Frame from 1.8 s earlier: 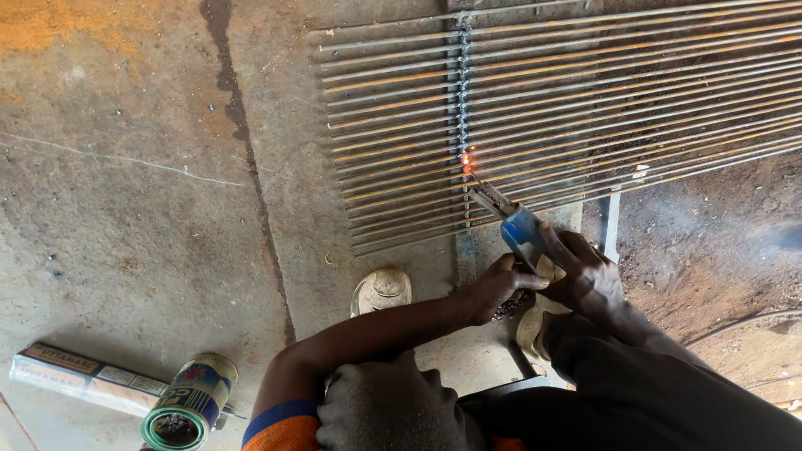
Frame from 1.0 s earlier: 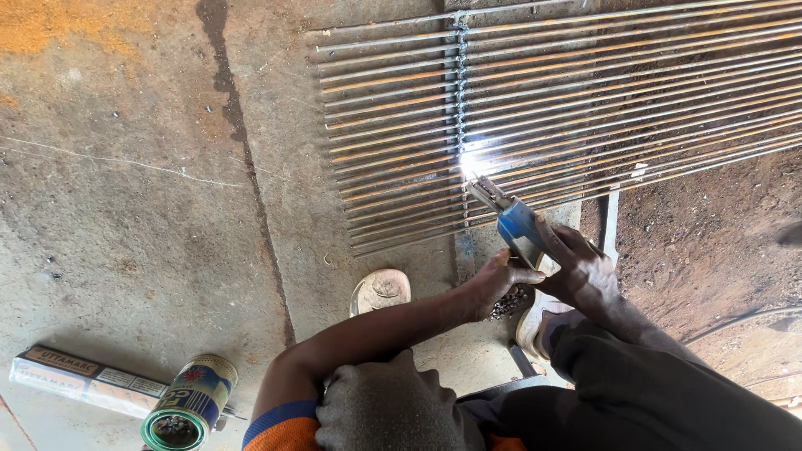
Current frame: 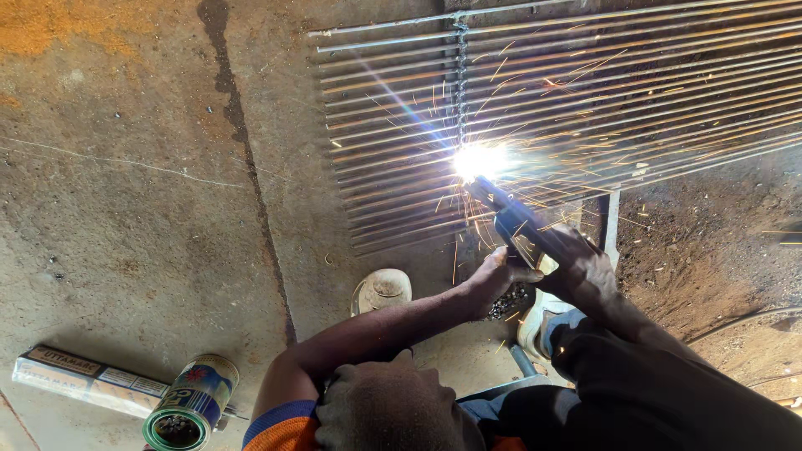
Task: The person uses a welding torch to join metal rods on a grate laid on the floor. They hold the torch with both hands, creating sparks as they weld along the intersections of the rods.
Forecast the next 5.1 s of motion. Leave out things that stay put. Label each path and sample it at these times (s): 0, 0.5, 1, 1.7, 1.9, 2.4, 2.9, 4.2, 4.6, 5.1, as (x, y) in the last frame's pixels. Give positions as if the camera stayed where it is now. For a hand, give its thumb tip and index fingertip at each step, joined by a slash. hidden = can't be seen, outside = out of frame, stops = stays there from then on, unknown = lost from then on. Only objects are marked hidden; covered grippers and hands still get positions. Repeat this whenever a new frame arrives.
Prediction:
right hand: (525, 278)/(533, 219) (524, 277)/(533, 228) (543, 284)/(550, 225) (530, 276)/(535, 233) (529, 286)/(537, 224) (533, 284)/(550, 226) (529, 287)/(541, 224) (526, 278)/(532, 231) (524, 282)/(527, 230) (543, 282)/(552, 233)

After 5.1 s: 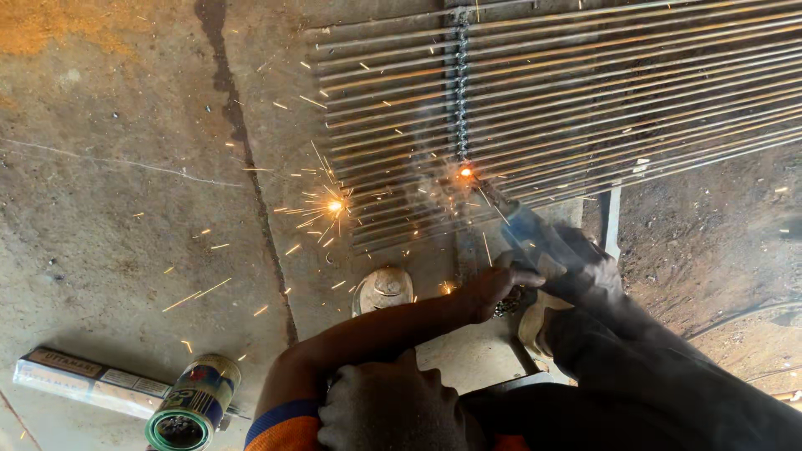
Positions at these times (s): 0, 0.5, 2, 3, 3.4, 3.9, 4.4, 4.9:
right hand: (545, 279)/(554, 230) (522, 274)/(542, 223) (540, 283)/(544, 228) (527, 282)/(535, 227) (520, 284)/(525, 241) (533, 282)/(535, 237) (529, 283)/(531, 233) (568, 279)/(542, 233)

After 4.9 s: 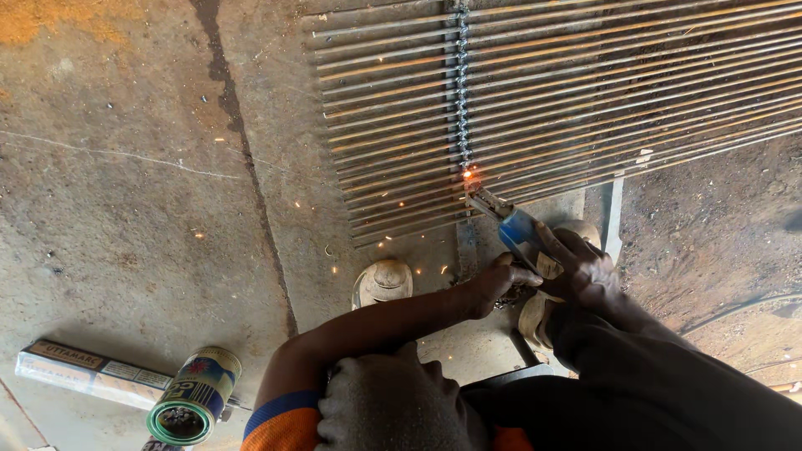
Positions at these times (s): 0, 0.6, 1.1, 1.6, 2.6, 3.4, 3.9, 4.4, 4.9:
right hand: (568, 271)/(543, 226) (537, 281)/(541, 223) (532, 279)/(537, 221) (537, 279)/(538, 233) (539, 283)/(539, 222) (532, 283)/(536, 231) (531, 281)/(536, 234) (537, 279)/(531, 236) (547, 284)/(546, 230)

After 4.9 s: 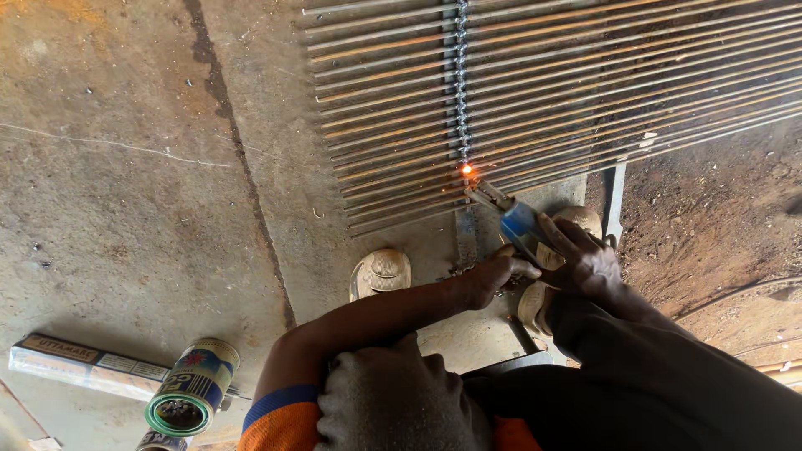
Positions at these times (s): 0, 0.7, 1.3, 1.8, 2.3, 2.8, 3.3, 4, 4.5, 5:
blue welding electrode holder: (516, 220) (511, 216) (512, 216) (560, 210) (620, 195) outside outside hidden hidden hidden
left hand: (537, 272)/(545, 259) (533, 266)/(531, 255) (531, 265)/(535, 256) (546, 291)/(555, 246) (450, 251)/(465, 216) (282, 233)/(282, 208) (278, 280)/(277, 263) (305, 329)/(300, 327) (254, 323)/(258, 320) (376, 349)/(360, 341)
right hand: (546, 270)/(545, 216) (528, 275)/(539, 212) (529, 264)/(534, 224) (555, 258)/(585, 202) (682, 234)/(608, 204) (799, 253)/outside outside (658, 90)/(670, 84) unknown

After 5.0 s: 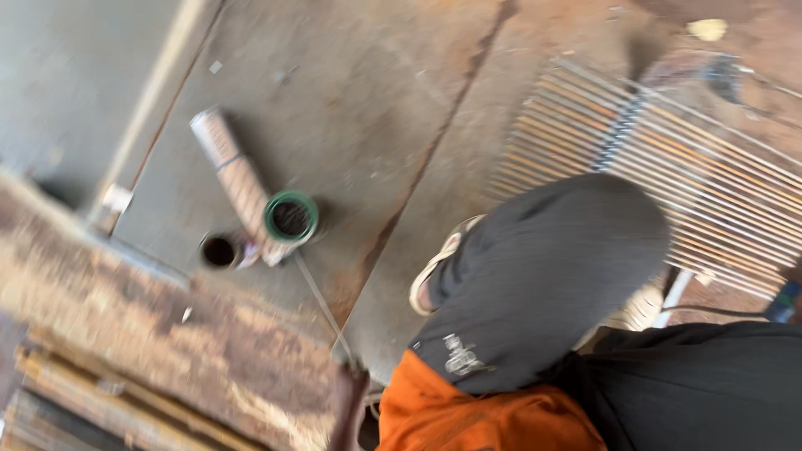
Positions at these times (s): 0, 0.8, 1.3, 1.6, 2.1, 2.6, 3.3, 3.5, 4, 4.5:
blue welding electrode holder: hidden outside outside outside outside (793, 284) outside outside (666, 396) (624, 408)
long grey welding electrode: (322, 304) (353, 200) (642, 80) (651, 108) (627, 104) (600, 90) (626, 179) (631, 195) (641, 229) (607, 261)
left hand: (363, 361)/(351, 347) (399, 203)/(398, 189) outside outside outside outside (648, 404)/(644, 368) (648, 406)/(648, 378) outside/(643, 410) outside/(611, 412)

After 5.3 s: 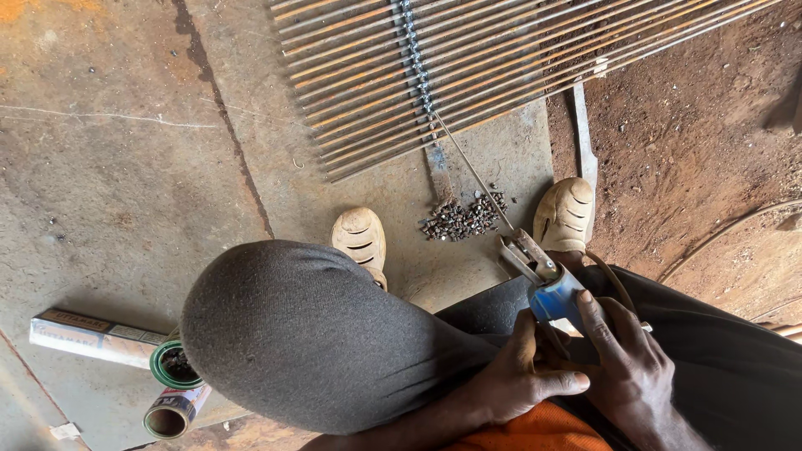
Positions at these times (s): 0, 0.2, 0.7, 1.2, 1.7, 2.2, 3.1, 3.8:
left hand: (585, 383)/(560, 322) (580, 380)/(555, 312) (582, 386)/(555, 310) (581, 385)/(548, 302) (581, 384)/(550, 301) stops
right hand: (568, 359)/(586, 295) (564, 351)/(581, 291) (558, 353)/(582, 289) (545, 358)/(579, 287) (546, 356)/(580, 285) (544, 359)/(579, 285) (544, 356)/(579, 281) (544, 351)/(582, 277)

